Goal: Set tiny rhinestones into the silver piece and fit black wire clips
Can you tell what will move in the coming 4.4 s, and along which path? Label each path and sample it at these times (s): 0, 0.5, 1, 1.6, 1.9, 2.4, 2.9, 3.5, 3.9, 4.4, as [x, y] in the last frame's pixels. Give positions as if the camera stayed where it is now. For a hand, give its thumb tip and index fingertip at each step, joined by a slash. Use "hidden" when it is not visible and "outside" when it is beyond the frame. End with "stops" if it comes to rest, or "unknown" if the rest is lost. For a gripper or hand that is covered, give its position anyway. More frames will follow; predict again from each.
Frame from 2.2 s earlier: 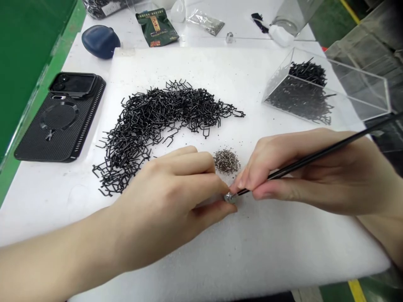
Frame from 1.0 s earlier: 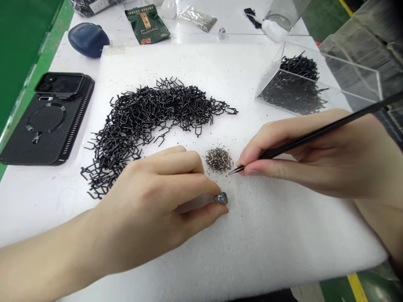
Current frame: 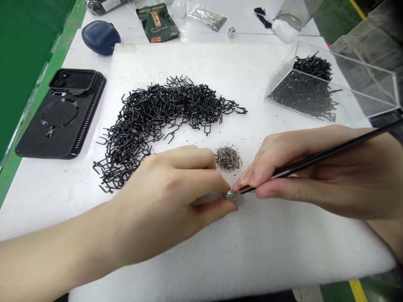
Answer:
black tweezers: [322, 156] [319, 159] [320, 160] [319, 163] [319, 164] [321, 160] [327, 151] [332, 153] [363, 145] hidden
left hand: [226, 195]/[220, 199] [226, 196]/[220, 198] [224, 192]/[218, 194] [233, 193]/[227, 185] [226, 196]/[220, 197] [227, 197]/[225, 194] [227, 196]/[228, 193] [226, 197]/[221, 199] [237, 193]/[231, 184] [249, 199]/[265, 183]
right hand: [246, 199]/[258, 195] [251, 202]/[258, 196] [249, 194]/[255, 194] [251, 198]/[254, 195] [251, 199]/[254, 195] [250, 197]/[255, 191] [250, 191]/[259, 189] [252, 190]/[255, 190] [263, 181]/[276, 180] unknown

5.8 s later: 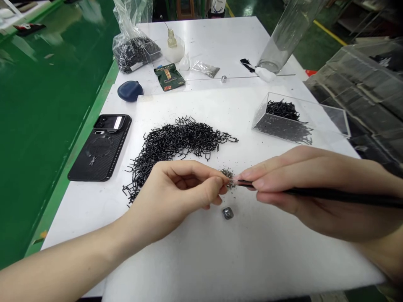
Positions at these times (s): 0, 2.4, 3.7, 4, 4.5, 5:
black tweezers: [324, 194] hidden [324, 203] [326, 196] [321, 181] [324, 164]
left hand: [228, 182]/[231, 189] [231, 182]/[233, 188] [236, 184]/[240, 189] [233, 187]/[239, 192] [232, 197]/[239, 191] [216, 188]/[226, 194]

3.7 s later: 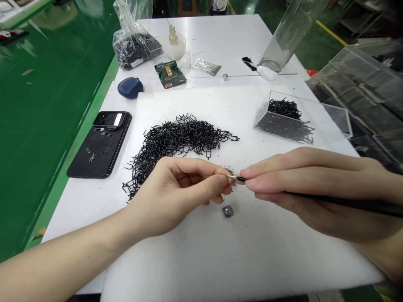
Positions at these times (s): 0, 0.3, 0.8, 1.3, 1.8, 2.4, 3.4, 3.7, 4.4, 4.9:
black tweezers: [324, 199] [326, 192] [322, 176] [324, 160] [311, 165] [290, 186] [283, 193] [282, 196] stops
left hand: [235, 180]/[239, 186] [232, 183]/[238, 188] [231, 193]/[238, 187] [216, 185]/[225, 191] [230, 198]/[223, 194] [228, 213]/[232, 207] [228, 216]/[232, 208] stops
right hand: [242, 204]/[233, 191] [239, 212]/[230, 191] [252, 183]/[254, 185] [249, 181]/[248, 181] [247, 193]/[247, 193] [243, 209]/[242, 211] [243, 215]/[244, 216] [242, 215]/[243, 215] [245, 220]/[245, 213] [244, 216]/[244, 216]

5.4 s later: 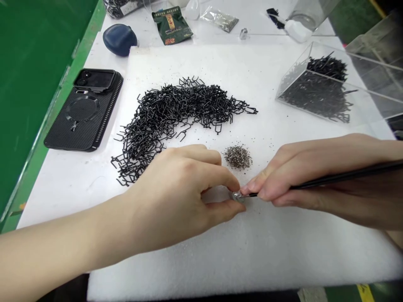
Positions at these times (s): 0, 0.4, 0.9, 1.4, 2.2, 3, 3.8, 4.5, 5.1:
black tweezers: [329, 180] [344, 140] [354, 143] [354, 138] [345, 161] [342, 165] [356, 135] [347, 159] [337, 169]
left hand: [236, 198]/[237, 196] [225, 195]/[240, 199] [232, 198]/[232, 194] [230, 193]/[231, 194] [235, 196]/[235, 194] [236, 198]/[235, 195] [231, 192]/[237, 190] [235, 194]/[237, 194] [233, 196]/[235, 198]
right hand: [268, 208]/[268, 207] [262, 169]/[265, 167] [262, 175]/[260, 172] [265, 167]/[264, 167] [260, 196]/[260, 196] [265, 196]/[265, 197] [269, 166]/[267, 166] [263, 195]/[267, 196] [262, 198]/[262, 201]

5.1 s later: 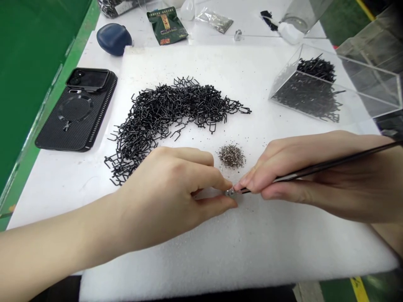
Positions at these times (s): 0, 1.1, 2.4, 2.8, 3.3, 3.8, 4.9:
black tweezers: [324, 166] [320, 166] hidden [339, 194] stops
small silver metal piece: [230, 192] [230, 192] [230, 190] [224, 175] [222, 151] [216, 137] [215, 116]
black wire clip: hidden hidden hidden hidden [237, 106] [252, 83] [249, 99]
left hand: [227, 195]/[228, 196] [228, 196]/[229, 195] [228, 194]/[231, 190] [220, 180]/[226, 178] [233, 167]/[236, 143] [232, 172]/[226, 123] [237, 138]/[226, 106]
right hand: [253, 195]/[253, 198] [250, 196]/[252, 197] [274, 143]/[282, 145] [326, 152]/[293, 153] [249, 110]/[233, 111] [249, 80]/[246, 85] unknown

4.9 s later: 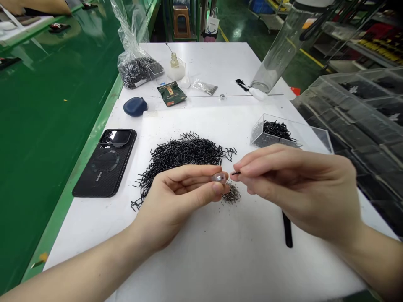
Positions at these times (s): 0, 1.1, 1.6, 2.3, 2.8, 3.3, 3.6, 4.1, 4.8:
small silver metal piece: [219, 178] [221, 181] [221, 181] [222, 183] [224, 191] [223, 193] [224, 192] [224, 190] hidden
black wire clip: [236, 173] [235, 180] [234, 181] [234, 183] [236, 191] [236, 193] [237, 191] [241, 187] [254, 170]
left hand: [233, 192]/[224, 171] [231, 190]/[225, 173] [232, 191]/[226, 173] [230, 190]/[225, 174] [239, 211]/[231, 187] [238, 215]/[229, 189] [237, 215]/[229, 187] [238, 210]/[231, 184] [247, 257]/[248, 244]
right hand: [238, 180]/[241, 181] [242, 182]/[264, 176] [240, 183]/[261, 177] [238, 184]/[257, 179] [241, 189]/[258, 193] [242, 194]/[258, 202] [242, 191]/[259, 195] [244, 187]/[270, 191] [252, 172]/[283, 163]

